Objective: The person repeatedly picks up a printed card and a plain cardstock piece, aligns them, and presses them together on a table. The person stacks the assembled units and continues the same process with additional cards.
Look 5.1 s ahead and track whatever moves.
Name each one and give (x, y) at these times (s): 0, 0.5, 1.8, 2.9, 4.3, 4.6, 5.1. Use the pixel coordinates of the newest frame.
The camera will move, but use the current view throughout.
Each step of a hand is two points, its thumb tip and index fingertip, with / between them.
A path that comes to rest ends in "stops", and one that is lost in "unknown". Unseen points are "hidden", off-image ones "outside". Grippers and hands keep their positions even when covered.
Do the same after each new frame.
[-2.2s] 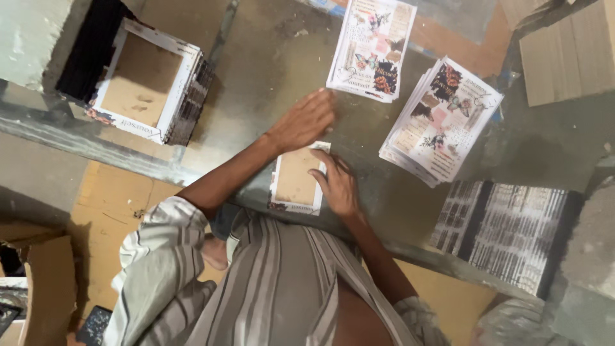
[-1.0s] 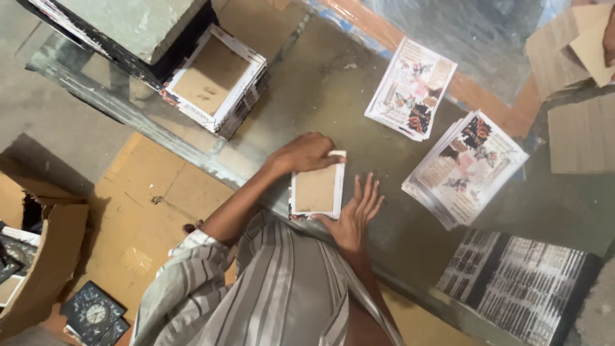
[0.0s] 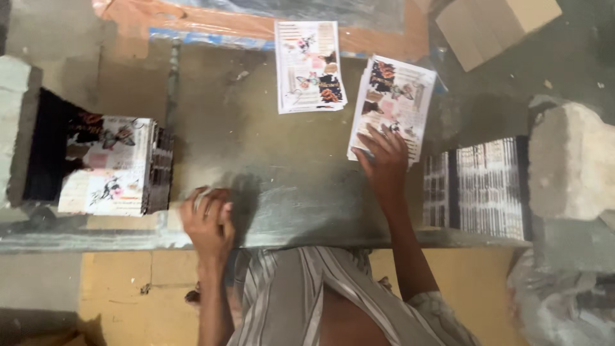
butterfly-print card with cardboard backing: (394, 109) (406, 113) (401, 120) (338, 166) (277, 176) (280, 181) (278, 181)
left hand: (226, 202)/(227, 194) (234, 203)/(237, 195) (366, 166)/(362, 139) (293, 145)/(268, 92) (270, 169)/(272, 161) (286, 175)/(276, 170) (254, 178)/(219, 156)
right hand: (356, 151)/(362, 137) (380, 143)/(383, 142) (368, 162)/(375, 148) (412, 149)/(402, 132) (282, 180)/(276, 152) (291, 185)/(307, 147) (287, 187)/(315, 146)

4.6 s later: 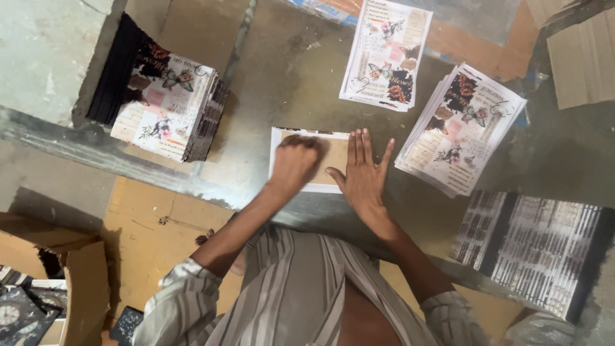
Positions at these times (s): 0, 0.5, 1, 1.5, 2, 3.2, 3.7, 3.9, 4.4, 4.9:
butterfly-print card with cardboard backing: (318, 161) (316, 161) (324, 140) (303, 186) (319, 170) (318, 172) (316, 171) stops
left hand: (327, 157)/(317, 148) (294, 152)/(265, 120) (297, 164)/(295, 166) (294, 183)/(315, 160) (293, 152)/(303, 139) (304, 167)/(325, 139) (305, 168)/(318, 149) (305, 170)/(318, 153) (335, 184)/(326, 148) (300, 156)/(290, 131)
right hand: (328, 168)/(356, 132) (324, 169)/(365, 135) (337, 170)/(373, 145) (345, 186)/(343, 171) (353, 158)/(343, 143) (348, 164)/(342, 152) (325, 172)/(327, 153) (324, 171)/(323, 158) (330, 186)/(354, 153) (304, 191)/(321, 149)

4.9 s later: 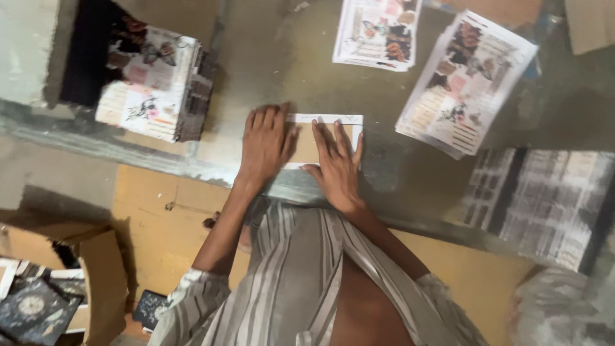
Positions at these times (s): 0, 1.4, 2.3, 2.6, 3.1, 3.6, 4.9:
butterfly-print card with cardboard backing: (311, 142) (308, 135) (305, 137) (298, 149) stops
left hand: (296, 130)/(285, 105) (290, 81)/(299, 91) (297, 93)/(299, 92) (288, 113)/(293, 91) (295, 125)/(303, 106) (286, 38)/(287, 19) (325, 103)/(310, 94)
right hand: (302, 168)/(318, 122) (340, 95)/(337, 92) (335, 107)/(333, 93) (325, 113)/(328, 106) (313, 136)/(313, 100) (310, 137)/(307, 115) (296, 174)/(339, 114)

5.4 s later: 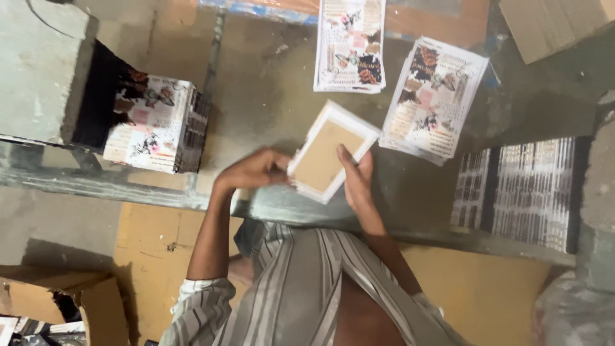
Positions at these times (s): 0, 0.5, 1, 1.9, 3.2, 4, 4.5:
butterfly-print card with cardboard backing: (331, 152) (320, 172) (316, 175) (311, 185) (307, 187) (258, 131) (143, 119)
left hand: (292, 173)/(297, 169) (287, 136)/(302, 151) (295, 144)/(302, 145) (299, 172)/(305, 152) (342, 123)/(355, 98) (219, 135)/(225, 139) (158, 145)/(136, 131)
right hand: (339, 146)/(345, 133) (355, 136)/(343, 150) (335, 145)/(331, 142) (325, 159)/(323, 154) (313, 180)/(363, 144) (324, 187)/(358, 152) (385, 144)/(400, 127)

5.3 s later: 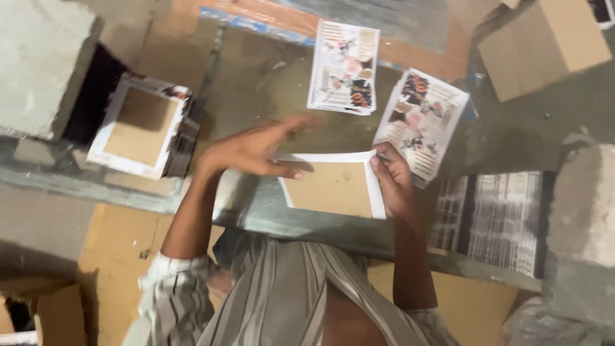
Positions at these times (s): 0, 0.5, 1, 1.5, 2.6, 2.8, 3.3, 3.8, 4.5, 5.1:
butterfly-print card with cardboard backing: (332, 185) (304, 200) (303, 164) (305, 167) (304, 169) (306, 170) (306, 174) (301, 151) (306, 176) (306, 173)
left hand: (302, 175)/(319, 120) (298, 183)/(307, 182) (287, 145)/(294, 138) (295, 155)/(299, 149) (294, 171)/(264, 141) (311, 160)/(290, 129) (304, 143)/(291, 140) (275, 177)/(282, 170) (284, 165)/(298, 154) (289, 163)/(296, 150)
right hand: (375, 161)/(372, 155) (331, 188)/(326, 175) (324, 146)/(323, 134) (327, 153)/(324, 147) (312, 181)/(354, 148) (301, 183)/(338, 142) (297, 191)/(345, 147) (321, 181)/(320, 170) (336, 170)/(335, 158) (331, 168)/(325, 157)

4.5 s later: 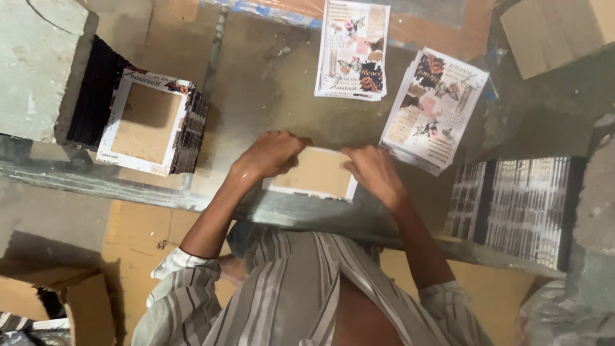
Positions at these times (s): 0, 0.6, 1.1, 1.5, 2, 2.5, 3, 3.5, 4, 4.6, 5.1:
left hand: (290, 163)/(304, 151) (295, 160)/(301, 146) (299, 163)/(304, 154) (305, 176)/(288, 143) (309, 172)/(290, 138) (307, 151)/(295, 162) (304, 164)/(306, 160) (294, 129)/(303, 146) (297, 129)/(302, 140) (298, 139)/(306, 134) (309, 164)/(313, 130)
right hand: (344, 165)/(342, 153) (339, 163)/(332, 152) (314, 181)/(335, 144) (331, 179)/(357, 143) (331, 179)/(367, 147) (312, 200)/(329, 160) (355, 141)/(346, 144) (351, 134)/(344, 147) (342, 137)/(338, 140) (344, 145)/(340, 140) (338, 150)/(338, 147)

